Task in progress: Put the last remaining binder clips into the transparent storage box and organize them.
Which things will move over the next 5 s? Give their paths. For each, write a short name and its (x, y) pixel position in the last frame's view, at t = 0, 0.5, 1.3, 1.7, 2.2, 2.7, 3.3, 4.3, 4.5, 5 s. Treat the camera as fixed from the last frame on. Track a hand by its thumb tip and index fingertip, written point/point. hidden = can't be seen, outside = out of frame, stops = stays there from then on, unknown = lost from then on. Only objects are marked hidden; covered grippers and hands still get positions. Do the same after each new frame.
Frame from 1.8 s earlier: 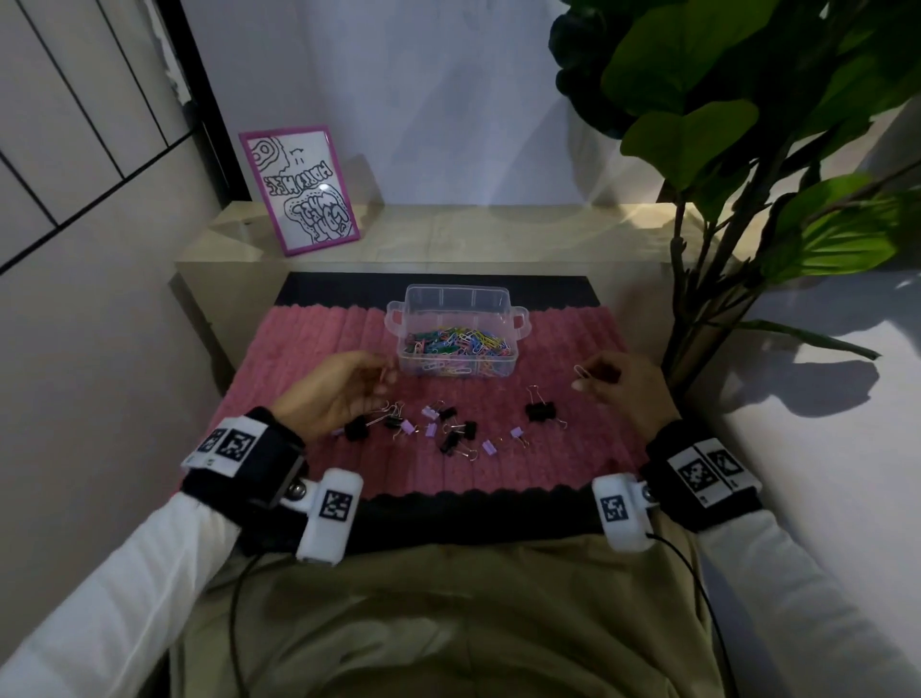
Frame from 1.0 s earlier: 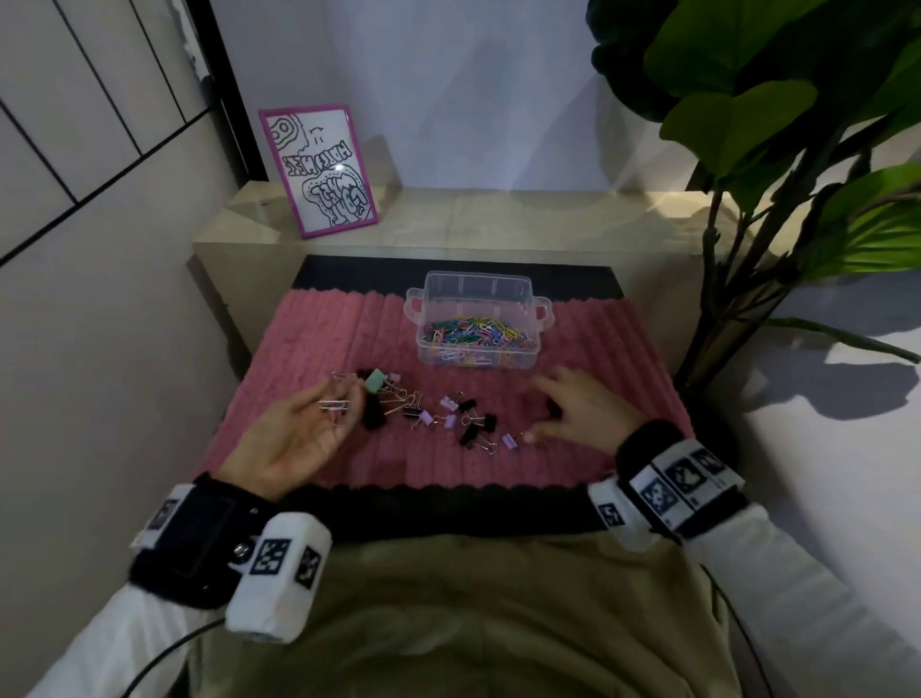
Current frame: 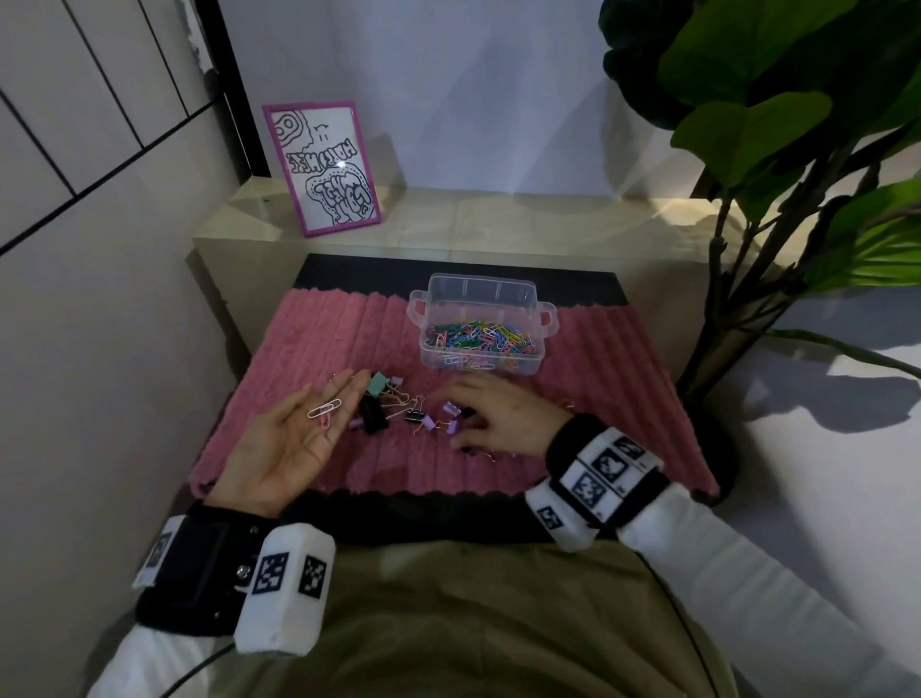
white and pink paper clips: (325, 412) (274, 431) (270, 464) (282, 457) (319, 440) hidden hidden hidden hidden hidden
mint green binder clip: (377, 384) (377, 384) (377, 384) (377, 384) (377, 384) (377, 384) (377, 384) (393, 316) (376, 254) (460, 236)
large black binder clip: (362, 383) (362, 383) (362, 383) (358, 397) (444, 428) stops
large black binder clip: (371, 413) (371, 413) (475, 416) (479, 424) (483, 433) (483, 433) (483, 433) (522, 269) (495, 281) (485, 302)
large black binder clip: (572, 388) (544, 419) stops
left hand: (319, 383)/(357, 371) (263, 404)/(299, 384) (261, 445)/(300, 418) (265, 435)/(308, 423) (309, 411)/(350, 394) (436, 315)/(430, 327) (445, 307)/(469, 295) (391, 365)/(393, 343) (374, 320)/(389, 296) (443, 268)/(446, 255)
right hand: (457, 439)/(440, 402) (498, 408)/(495, 400) (485, 432)/(463, 405) (353, 434)/(348, 387) (436, 426)/(427, 405) (558, 411)/(550, 392) (537, 415)/(528, 398) (517, 287)/(508, 274) (502, 284)/(489, 268) (547, 434)/(532, 399)

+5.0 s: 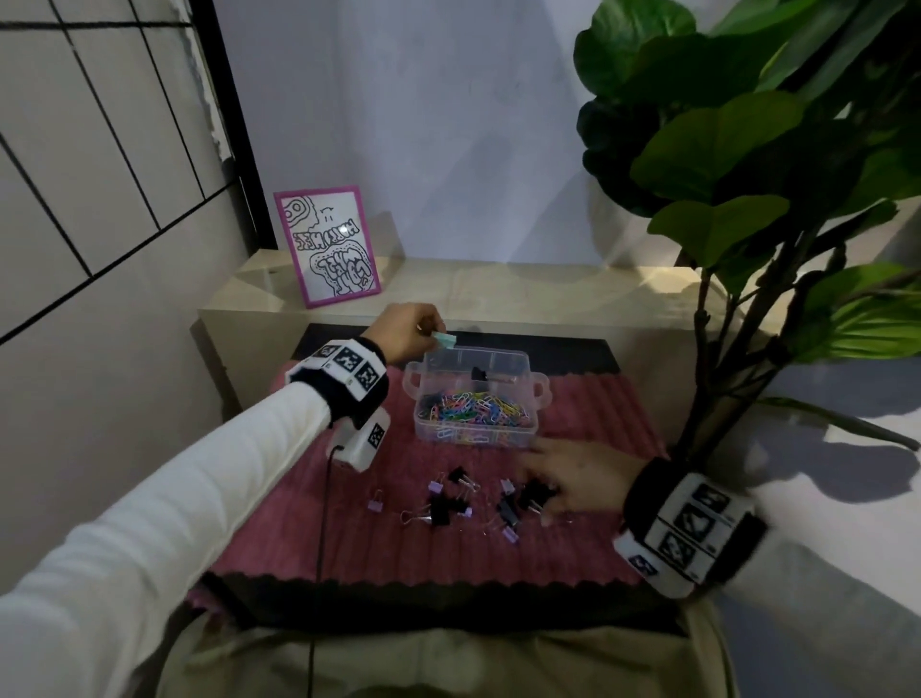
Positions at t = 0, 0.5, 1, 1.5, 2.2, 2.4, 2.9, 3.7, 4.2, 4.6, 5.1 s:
large black binder clip: (439, 511) (439, 511) (434, 508) (443, 436) (454, 358) (436, 377) stops
large black binder clip: (537, 494) (548, 456) (519, 362) (496, 367) (496, 367) (496, 367) (496, 367) (496, 367) hidden hidden hidden
black binder clip: (508, 509) (508, 509) (508, 509) (508, 509) (525, 487) (529, 459) (513, 457) (510, 352) (511, 376) stops
left hand: (435, 343)/(439, 330) (422, 367)/(439, 359) (438, 538)/(446, 492) (414, 470)/(422, 441) (442, 353)/(467, 342) (413, 363)/(439, 346) (357, 456)/(387, 448) (374, 484)/(392, 482) (462, 488)/(481, 464) (478, 496)/(495, 471) (524, 547)/(520, 501)
right hand: (540, 513)/(525, 475) (542, 480)/(538, 452) (516, 341)/(509, 369) (504, 401)/(495, 400) (513, 502)/(506, 494) (524, 464)/(523, 457) (513, 454)/(511, 445) (510, 348)/(509, 346) (535, 401)/(528, 399) (565, 530)/(539, 497) (561, 510)/(565, 502)

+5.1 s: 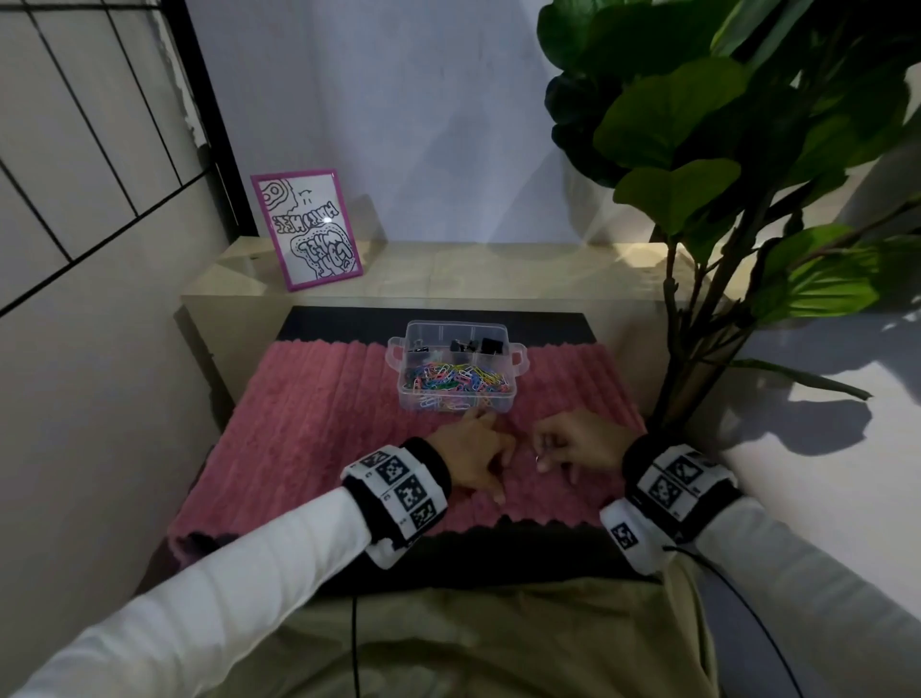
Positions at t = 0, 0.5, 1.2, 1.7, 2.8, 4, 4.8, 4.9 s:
small black binder clip: (541, 455) (529, 386) (456, 342) hidden hidden hidden hidden hidden
small black binder clip: (484, 463) (481, 466) (313, 391) (428, 307) hidden hidden hidden hidden
small black binder clip: (439, 439) (439, 439) (439, 439) (438, 436) (456, 442) (466, 317) hidden hidden
small black binder clip: (438, 467) (438, 467) (438, 467) (438, 467) (438, 467) (438, 467) (446, 482) (456, 478)
small purple binder clip: (361, 470) (361, 470) (361, 470) (361, 470) (361, 470) (349, 446) (370, 442) (353, 440)
small purple binder clip: (490, 490) (490, 490) (490, 490) (490, 490) (490, 490) (490, 490) (494, 392) (494, 380)
left hand: (505, 501)/(502, 462) (489, 493)/(492, 482) (322, 409)/(333, 401) (424, 310)/(430, 305) (361, 461)/(375, 430) (386, 437)/(369, 451) (384, 443)/(386, 445) (366, 422)/(367, 434)
right hand: (540, 468)/(543, 460) (512, 367)/(510, 373) (464, 329)/(454, 331) (433, 441)/(448, 406) (447, 457)/(446, 439) (472, 323)/(468, 320) (436, 492)/(433, 470) (453, 483)/(446, 482)

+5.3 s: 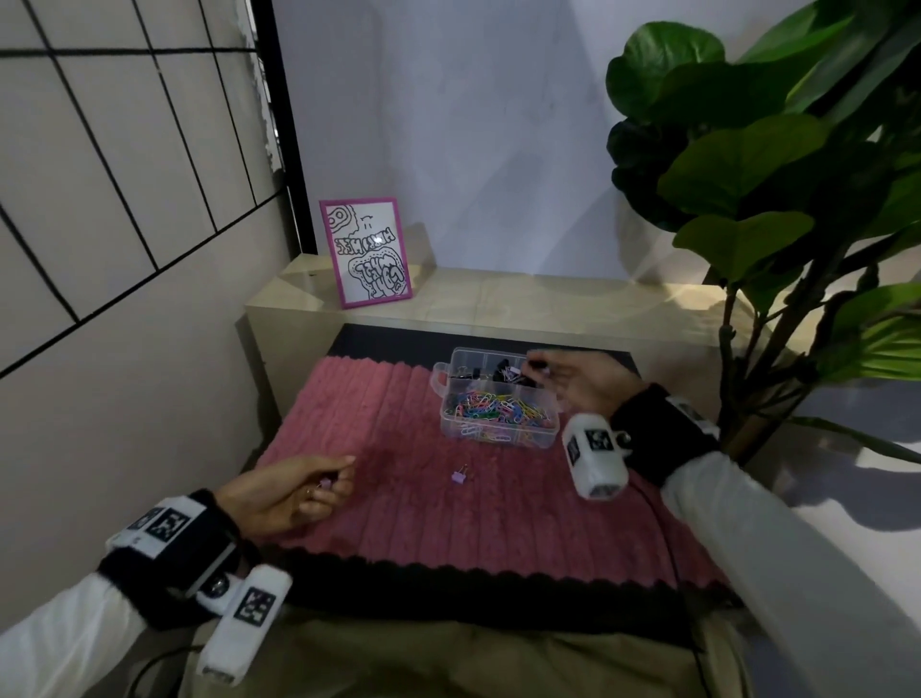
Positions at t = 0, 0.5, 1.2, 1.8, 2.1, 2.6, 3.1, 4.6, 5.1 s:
transparent storage box: (499, 397) (499, 397) (499, 397) (503, 396) (501, 395) (498, 409) (485, 438) (485, 448) (487, 451)
small black binder clip: (535, 366) (512, 368) hidden hidden hidden hidden hidden hidden hidden
small purple binder clip: (458, 476) (458, 476) (465, 457) (478, 369) hidden hidden hidden hidden hidden
left hand: (360, 459)/(344, 472) (371, 492)/(366, 501) (466, 467)/(462, 466) (473, 363)/(478, 363) (430, 358)/(440, 342) (432, 420)/(444, 390) (423, 460)/(426, 439) (429, 461)/(420, 446) (430, 465)/(422, 451)
right hand: (543, 362)/(529, 363) (522, 363)/(507, 361) (560, 399)/(564, 414) (546, 401)/(546, 409) (543, 401)/(549, 402) (553, 435)/(559, 413) (523, 418)/(498, 415) (551, 596)/(504, 521) (465, 579)/(438, 513)

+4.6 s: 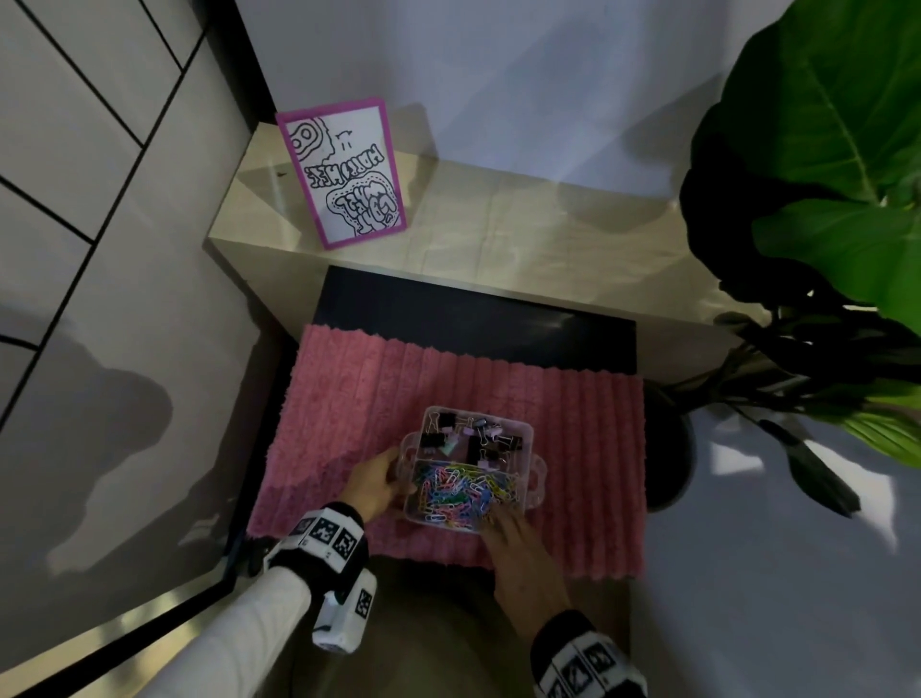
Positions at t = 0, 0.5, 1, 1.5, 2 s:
left hand: (419, 483)/(412, 450) (419, 486)/(413, 453) (419, 486)/(412, 451) (408, 475)/(404, 456) (405, 478)/(406, 475)
right hand: (503, 609)/(477, 542) (443, 589)/(425, 528) (494, 571)/(474, 536) (520, 509)/(513, 473) (533, 489)/(529, 487)

